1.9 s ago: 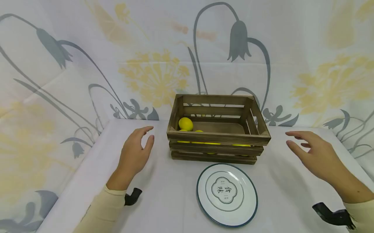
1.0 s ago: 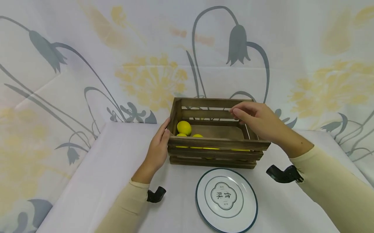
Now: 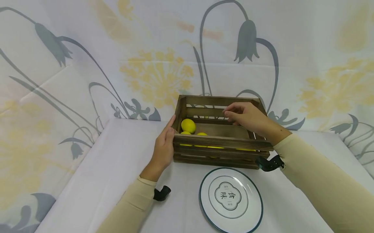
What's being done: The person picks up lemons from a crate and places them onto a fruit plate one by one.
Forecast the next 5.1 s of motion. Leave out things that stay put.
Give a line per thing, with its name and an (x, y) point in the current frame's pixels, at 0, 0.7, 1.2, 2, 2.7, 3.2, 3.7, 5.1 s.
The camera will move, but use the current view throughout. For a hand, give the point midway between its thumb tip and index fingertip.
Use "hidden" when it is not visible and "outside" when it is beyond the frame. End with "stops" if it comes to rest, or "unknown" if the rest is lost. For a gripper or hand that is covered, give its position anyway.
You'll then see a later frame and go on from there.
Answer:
yellow lemon: (215, 149) (215, 149) (215, 149) (215, 149) (215, 149) hidden hidden (210, 132)
right hand: (225, 114) (217, 122) (214, 128) (213, 137) (214, 139) (215, 142) (216, 144) (210, 130)

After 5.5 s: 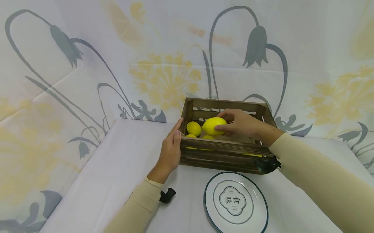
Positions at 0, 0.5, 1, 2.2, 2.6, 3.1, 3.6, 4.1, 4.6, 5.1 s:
yellow lemon: (214, 126) (213, 122) (217, 138) (231, 166) (229, 172) (226, 179) (226, 183) stops
right hand: (217, 125) (216, 120) (221, 137) (234, 164) (231, 170) (228, 176) (228, 181) stops

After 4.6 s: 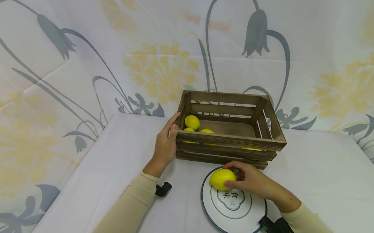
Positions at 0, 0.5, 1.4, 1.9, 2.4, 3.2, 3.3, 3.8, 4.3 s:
right hand: (224, 176) (224, 176) (230, 170) (234, 168) (251, 127) (239, 122) (238, 122) (233, 125) (233, 129)

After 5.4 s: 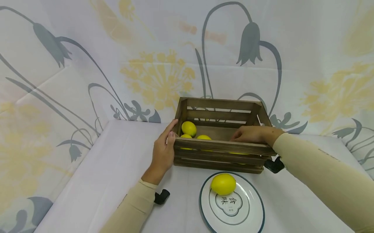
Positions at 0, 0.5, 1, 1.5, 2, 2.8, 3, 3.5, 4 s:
yellow lemon: (241, 153) (237, 153) (234, 152) (228, 132) (231, 123) (235, 149) (236, 153) (238, 162) (239, 171)

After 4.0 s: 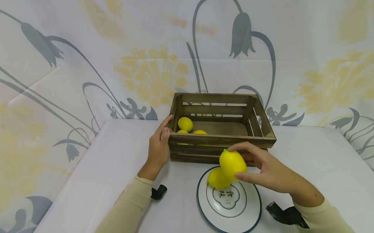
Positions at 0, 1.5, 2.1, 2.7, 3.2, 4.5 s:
yellow lemon: (233, 165) (239, 173) (240, 176) (237, 179) (236, 179) (233, 178)
right hand: (234, 162) (236, 169) (236, 172) (234, 174) (232, 175) (232, 168)

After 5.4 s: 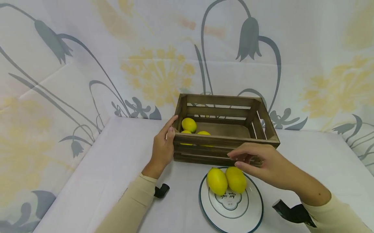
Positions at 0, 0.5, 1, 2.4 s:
right hand: (234, 160) (232, 136) (227, 119) unknown

